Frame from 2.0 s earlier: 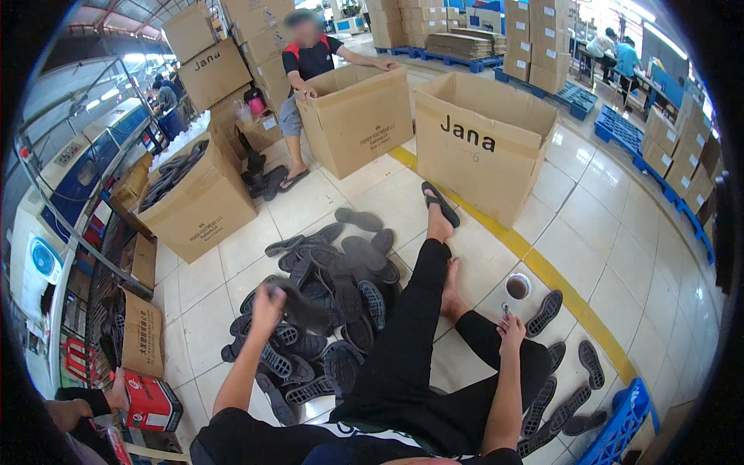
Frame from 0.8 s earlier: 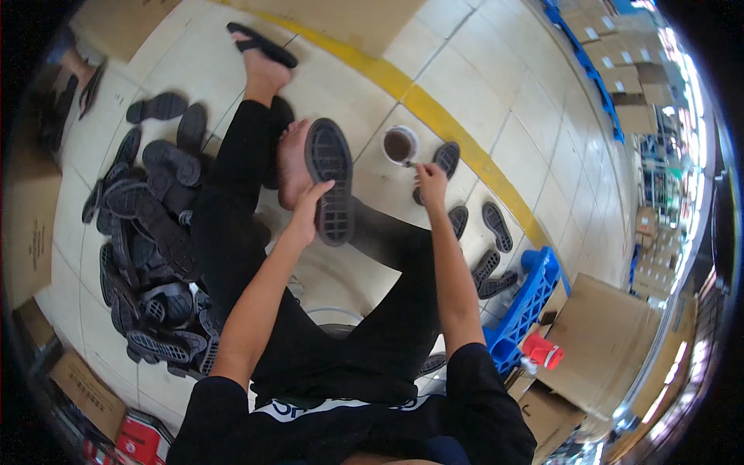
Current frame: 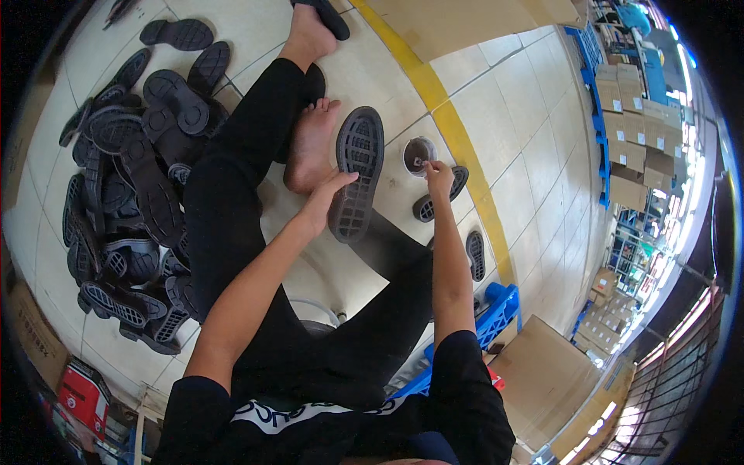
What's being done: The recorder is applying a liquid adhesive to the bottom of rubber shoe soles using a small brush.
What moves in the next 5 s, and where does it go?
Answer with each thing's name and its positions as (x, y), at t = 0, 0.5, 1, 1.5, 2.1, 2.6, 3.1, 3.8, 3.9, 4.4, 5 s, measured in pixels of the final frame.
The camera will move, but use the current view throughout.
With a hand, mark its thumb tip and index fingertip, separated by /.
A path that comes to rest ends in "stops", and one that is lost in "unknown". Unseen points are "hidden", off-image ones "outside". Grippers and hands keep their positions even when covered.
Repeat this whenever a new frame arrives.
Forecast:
small adhesive brush: (423, 164) (441, 169) (453, 157) (447, 164) (448, 240) (467, 301) (463, 323) (373, 374) (371, 374) (508, 381) (503, 335)
black rubber shoe sole: (356, 174) (358, 176) (359, 177) (356, 177) (385, 244) (398, 301) (397, 321) (393, 316) (390, 314) (409, 355) (409, 347)
left hand: (353, 175)/(360, 170) (357, 174)/(365, 171) (357, 175)/(366, 173) (351, 172)/(360, 174) (370, 242)/(393, 241) (383, 314)/(403, 284) (384, 341)/(401, 296) (365, 320)/(420, 302) (358, 316)/(418, 301) (388, 361)/(432, 339) (387, 359)/(425, 333)
right hand: (426, 160)/(430, 162) (445, 168)/(445, 171) (455, 164)/(452, 167) (451, 171)/(449, 173) (458, 256)/(444, 250) (476, 311)/(462, 306) (474, 330)/(462, 324) (381, 380)/(386, 373) (380, 381)/(386, 375) (492, 387)/(508, 387) (480, 344)/(500, 352)

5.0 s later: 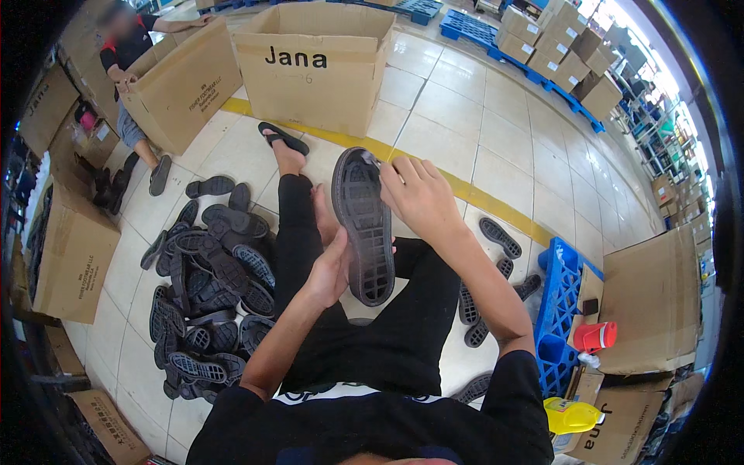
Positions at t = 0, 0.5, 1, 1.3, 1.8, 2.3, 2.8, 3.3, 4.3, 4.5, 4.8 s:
small adhesive brush: (374, 162) (375, 248) (353, 209) (353, 231) (349, 203) (351, 214) (358, 239) (417, 256) (474, 423) (490, 378) (505, 333)
black rubber shoe sole: (364, 226) (336, 203) (342, 205) (334, 202) (330, 202) (322, 205) (318, 207) (338, 209) (457, 366) (457, 366) hidden
left hand: (341, 224)/(379, 221) (312, 205)/(348, 199) (315, 204)/(349, 198) (307, 201)/(347, 193) (300, 200)/(335, 193) (299, 198)/(336, 191) (312, 199)/(349, 199) (346, 201)/(372, 205) (434, 285)/(443, 285) (298, 242)/(300, 231) (216, 333)/(199, 331)
right hand: (389, 186)/(389, 172) (386, 263)/(390, 253) (369, 229)/(368, 215) (376, 257)/(365, 239) (372, 234)/(365, 218) (371, 249)/(363, 234) (371, 266)/(368, 254) (423, 271)/(424, 268) (472, 426)/(470, 423) (492, 381)/(488, 376) (507, 336)/(501, 331)

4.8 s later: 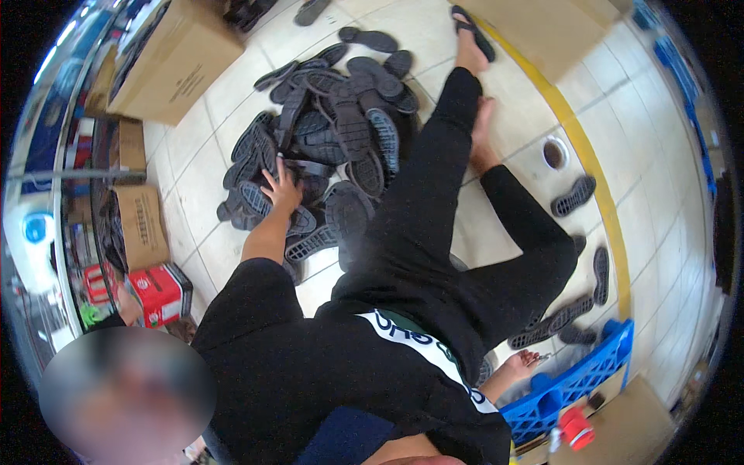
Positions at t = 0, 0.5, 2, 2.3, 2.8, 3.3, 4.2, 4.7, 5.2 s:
small adhesive brush: (539, 358) (627, 270) (557, 167) (554, 165) (578, 177) (575, 176) (572, 157) (568, 184) (577, 177)
black rubber shoe sole: hidden (270, 214) (507, 163) (498, 169) (498, 169) (499, 168) (498, 165) (518, 175) (531, 202)
left hand: (303, 180)/(286, 169) (287, 211)/(264, 218) (506, 152)/(493, 153) (497, 156)/(485, 154) (496, 156)/(487, 157) (496, 155)/(488, 156) (498, 149)/(499, 150) (506, 149)/(529, 175) (515, 189)/(536, 198)
right hand: (538, 362)/(538, 354) (622, 273)/(624, 265) (558, 166)/(560, 169) (556, 165)/(558, 168) (581, 177)/(579, 180) (580, 177)/(579, 179) (578, 160)/(575, 163) (575, 199)/(565, 192) (588, 196)/(576, 194)

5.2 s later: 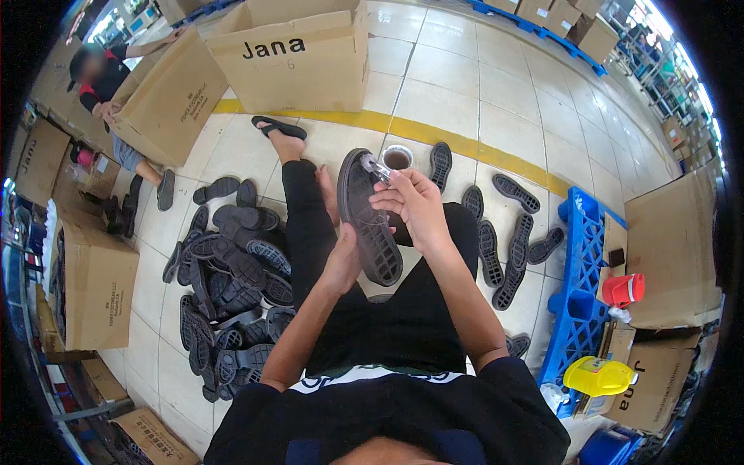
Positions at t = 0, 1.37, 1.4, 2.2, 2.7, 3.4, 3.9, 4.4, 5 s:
small adhesive brush: (378, 170) (362, 252) (362, 247) (322, 139) (339, 201) (326, 156) (320, 176) (345, 255) (353, 261)
black rubber shoe sole: (370, 216) (324, 191) (325, 191) (347, 205) (336, 196) (327, 189) (328, 195) (318, 187) (310, 191)
left hand: (346, 221)/(375, 209) (280, 194)/(325, 178) (280, 194)/(324, 179) (296, 206)/(343, 194) (288, 200)/(326, 188) (277, 194)/(322, 176) (277, 201)/(322, 182) (269, 193)/(317, 174) (266, 195)/(311, 176)
right hand: (397, 171)/(389, 179) (377, 257)/(377, 248) (379, 252)/(378, 244) (344, 156)/(335, 142) (354, 213)/(355, 201) (336, 167)/(337, 157) (338, 191)/(338, 177) (375, 273)/(360, 264) (380, 276)/(367, 264)

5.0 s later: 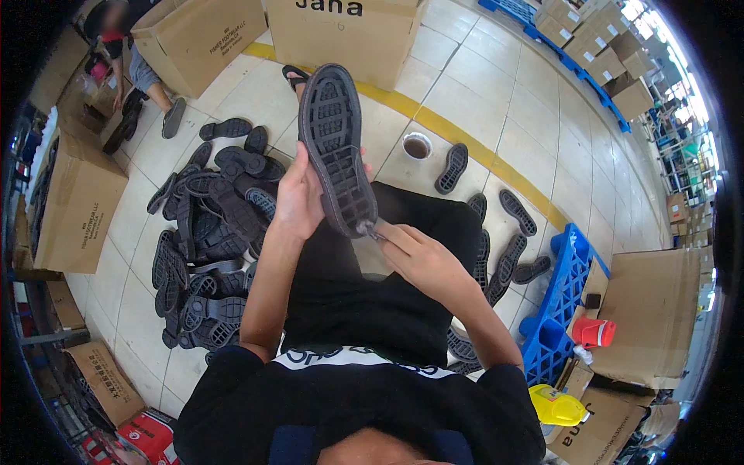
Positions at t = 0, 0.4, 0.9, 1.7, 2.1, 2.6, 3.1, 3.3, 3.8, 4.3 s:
small adhesive brush: (372, 231) (374, 218) (487, 272) (421, 361) (461, 290) (505, 180) (447, 173) (445, 179) (438, 174) (424, 152)
black rubber shoe sole: (337, 151) (339, 156) (394, 204) (495, 317) stops
black rubber shoe sole: hidden hidden hidden hidden (182, 276) (177, 256) (227, 210) (341, 240) (392, 218) (365, 180)
left hand: (300, 140)/(351, 135) (309, 141)/(357, 140) (406, 184)/(419, 197) (352, 187)/(357, 180) (216, 299)/(194, 293) (188, 252)/(187, 257) (161, 222)/(153, 198) (285, 162)/(328, 168) (396, 201)/(417, 213) (351, 162)/(368, 171)
right hand: (394, 253)/(387, 237) (391, 247)/(386, 234) (480, 284)/(479, 283) (420, 369)/(420, 366) (337, 142)/(319, 136) (504, 190)/(503, 181) (448, 179)/(444, 178) (445, 178)/(441, 177) (444, 176)/(440, 178) (424, 151)/(427, 152)

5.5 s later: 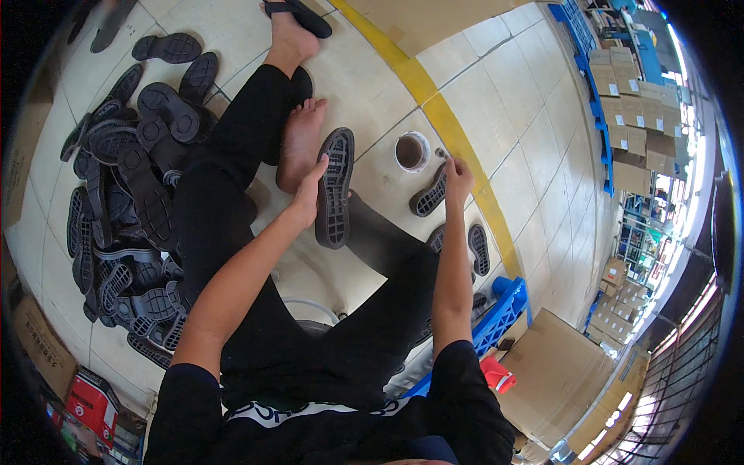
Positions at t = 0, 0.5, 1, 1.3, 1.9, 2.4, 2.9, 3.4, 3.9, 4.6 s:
small adhesive brush: (445, 157) (414, 186) (424, 273) (433, 280) (428, 298) (367, 364) (427, 364) (464, 329) (395, 340) (369, 383)
black rubber shoe sole: (335, 188) (342, 201) (367, 300) (378, 318) (379, 330) (369, 314) (371, 324) (383, 363) (366, 327) (355, 314)
left hand: (324, 154)/(345, 169) (328, 161)/(359, 178) (346, 277)/(389, 272) (363, 302)/(402, 289) (368, 317)/(402, 300) (332, 292)/(412, 282) (332, 296)/(408, 285) (361, 339)/(416, 324) (332, 298)/(389, 277) (295, 285)/(389, 270)
right hand: (447, 161)/(446, 164) (428, 195)/(420, 193) (443, 284)/(422, 284) (448, 289)/(430, 287) (443, 306)/(422, 309) (378, 373)/(382, 361) (427, 376)/(439, 371) (449, 343)/(466, 348) (396, 350)/(411, 351) (378, 393)/(388, 386)

